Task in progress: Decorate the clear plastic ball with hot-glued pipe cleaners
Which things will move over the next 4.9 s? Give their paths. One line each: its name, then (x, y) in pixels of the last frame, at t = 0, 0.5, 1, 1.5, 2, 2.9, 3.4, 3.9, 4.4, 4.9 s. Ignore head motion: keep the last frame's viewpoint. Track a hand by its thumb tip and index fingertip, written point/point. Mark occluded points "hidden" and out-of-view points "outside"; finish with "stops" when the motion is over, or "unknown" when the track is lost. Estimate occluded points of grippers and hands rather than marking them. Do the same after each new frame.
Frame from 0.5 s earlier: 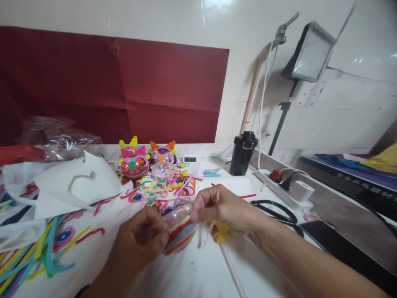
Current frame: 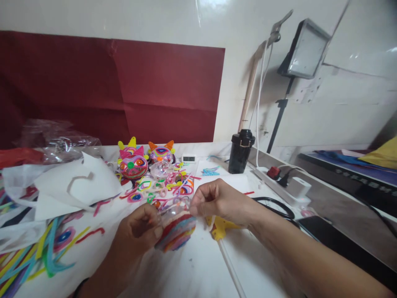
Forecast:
clear plastic ball with colorful stripes: (175, 225) (174, 225) (175, 230) (174, 229) (176, 230) (175, 231) (175, 231) (176, 231) (173, 230) (181, 233)
left hand: (165, 224)/(151, 230) (167, 222)/(153, 230) (167, 223)/(154, 230) (165, 224)/(153, 227) (167, 223)/(155, 228) (166, 224)/(160, 228) (167, 227)/(155, 230) (162, 220)/(159, 227) (166, 229)/(157, 229) (167, 221)/(170, 221)
right hand: (188, 217)/(192, 213) (187, 215)/(196, 212) (187, 217)/(198, 215) (185, 219)/(196, 204) (187, 217)/(183, 201) (188, 216)/(188, 202) (186, 219)/(187, 205) (188, 217)/(187, 203) (185, 217)/(186, 203) (189, 224)/(193, 203)

